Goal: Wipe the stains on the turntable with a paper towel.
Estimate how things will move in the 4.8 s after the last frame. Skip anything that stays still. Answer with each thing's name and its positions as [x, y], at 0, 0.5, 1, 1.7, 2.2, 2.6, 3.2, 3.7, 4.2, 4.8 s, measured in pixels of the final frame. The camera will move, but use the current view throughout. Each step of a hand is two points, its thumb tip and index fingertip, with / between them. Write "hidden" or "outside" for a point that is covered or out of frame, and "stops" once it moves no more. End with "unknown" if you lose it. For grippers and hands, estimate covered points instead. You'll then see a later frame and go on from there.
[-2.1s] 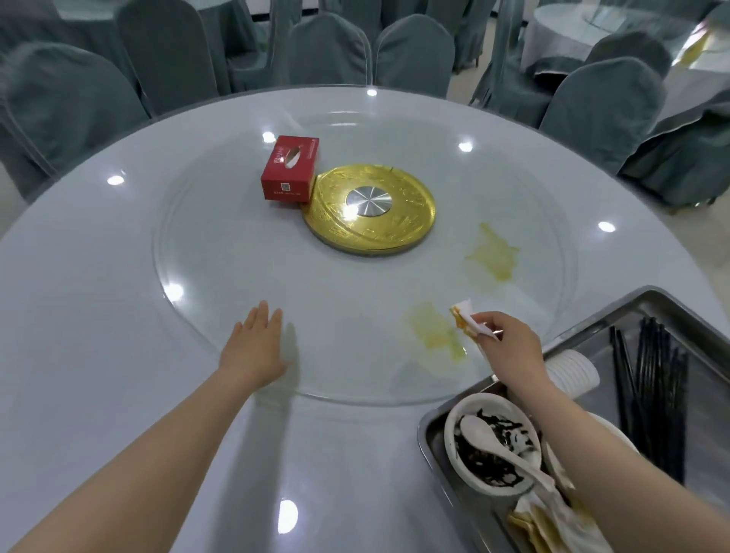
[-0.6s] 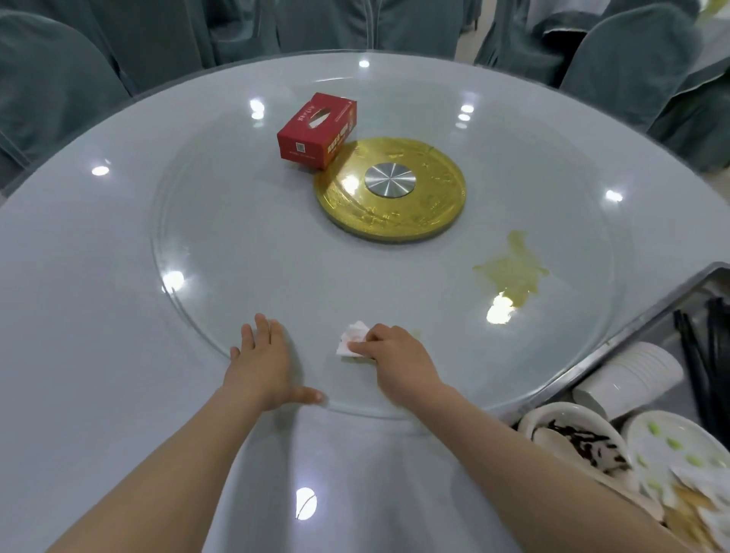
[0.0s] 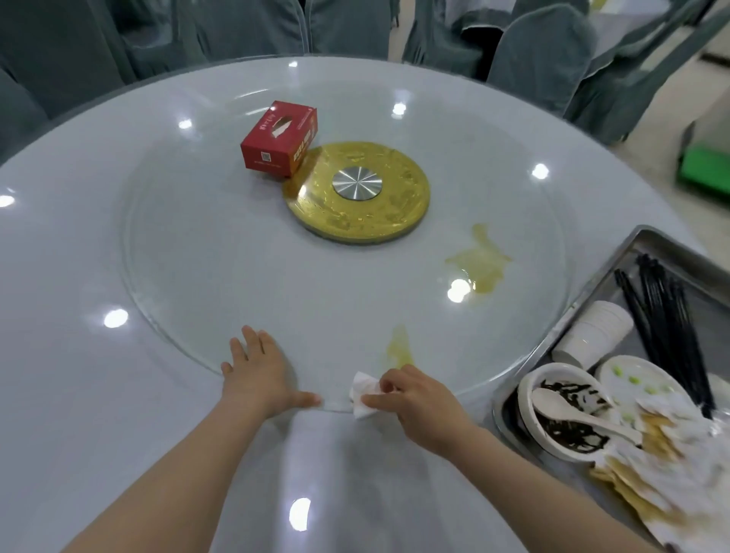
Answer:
white paper towel: [365, 393] [381, 290] [346, 348] [461, 340] [447, 347] [462, 308] [381, 263] [362, 350] [381, 252] [335, 267]
left hand: [321, 399]/[257, 328] [310, 398]/[250, 325] [268, 385]/[220, 304] [388, 397]/[362, 341] [344, 384]/[305, 335] [308, 391]/[249, 322] [288, 379]/[222, 311] [290, 380]/[221, 312] [296, 382]/[227, 316] [305, 383]/[233, 317]
right hand: [403, 421]/[369, 407] [412, 297]/[389, 290] [371, 355]/[345, 342] [486, 353]/[464, 333] [446, 359]/[437, 340] [472, 316]/[463, 302] [399, 283]/[378, 268] [393, 369]/[369, 361] [400, 265]/[390, 254] [352, 284]/[343, 271]

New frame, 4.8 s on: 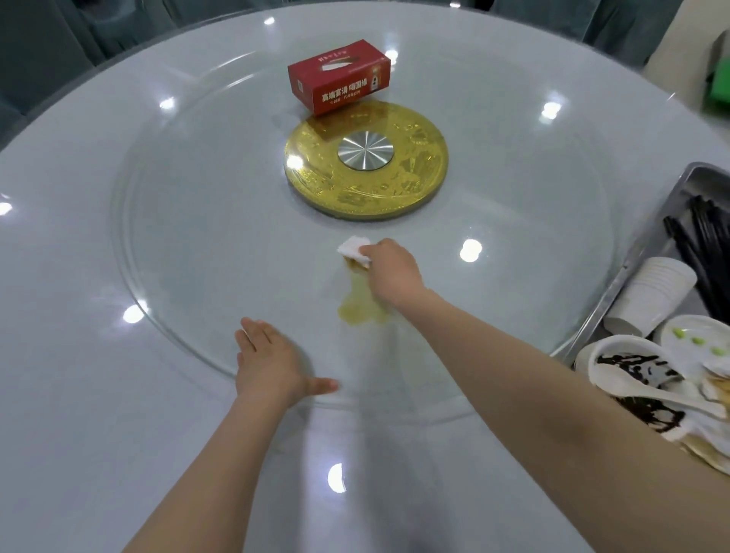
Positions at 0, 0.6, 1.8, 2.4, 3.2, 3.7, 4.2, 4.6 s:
white paper towel: [355, 251] [383, 360] [466, 303] [404, 403] [479, 384] [485, 346] [539, 284] [497, 290]
left hand: [340, 382]/[253, 319] [349, 383]/[257, 321] [338, 379]/[270, 325] [315, 379]/[301, 338] [312, 378]/[299, 338] [311, 375]/[296, 335] [272, 363]/[254, 322] [288, 352]/[260, 309]
right hand: [376, 268]/[363, 254] [412, 345]/[377, 349] [490, 316]/[459, 293] [431, 398]/[391, 384] [494, 366]/[461, 360] [469, 335]/[478, 306] [535, 288]/[529, 267] [503, 285]/[496, 279]

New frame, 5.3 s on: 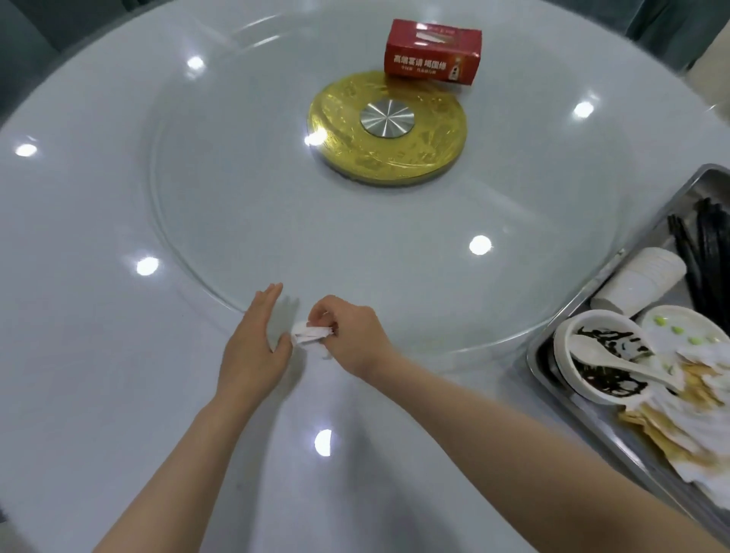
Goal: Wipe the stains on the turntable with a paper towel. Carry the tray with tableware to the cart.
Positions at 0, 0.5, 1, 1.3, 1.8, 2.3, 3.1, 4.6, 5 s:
white paper towel: [310, 334] [478, 377] outside outside outside stops
metal tray with tableware: [656, 336] [656, 336] [656, 336] [649, 345] [664, 368] [668, 379] [663, 389] hidden hidden
left hand: [282, 331]/[278, 281] [436, 369]/[448, 334] [686, 432]/[697, 433] outside outside [713, 391]/[705, 352] [643, 364]/[638, 317] unknown
right hand: [327, 333]/[314, 323] [457, 359]/[465, 352] outside outside outside outside outside unknown

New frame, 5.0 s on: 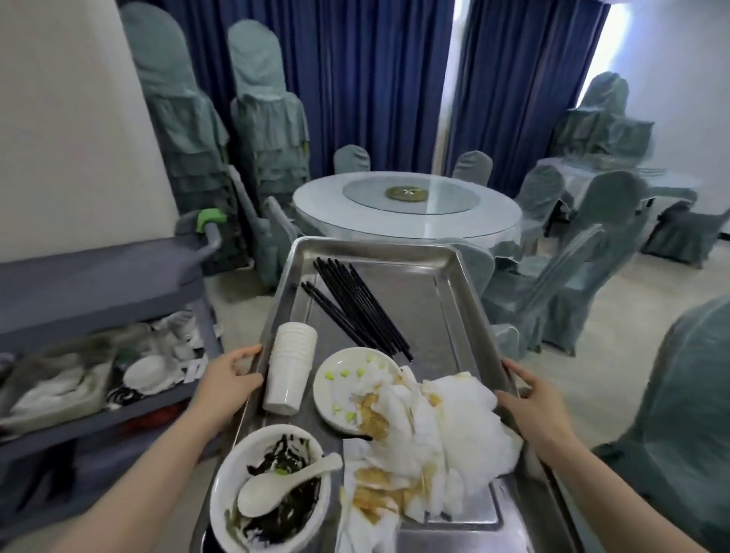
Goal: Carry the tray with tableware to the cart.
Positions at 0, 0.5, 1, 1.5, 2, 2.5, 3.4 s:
metal tray with tableware: [382, 393] [286, 362] [137, 355] [70, 312] [14, 309] [13, 293] [66, 261]
left hand: [258, 379]/[261, 346] [155, 408]/[146, 378] outside outside outside outside [14, 292]/[22, 298]
right hand: [493, 395]/[501, 358] [372, 332]/[366, 306] [236, 323]/[236, 298] [160, 281]/[157, 266] [103, 279]/[101, 268] [81, 270]/[84, 260] [107, 238]/[103, 239]

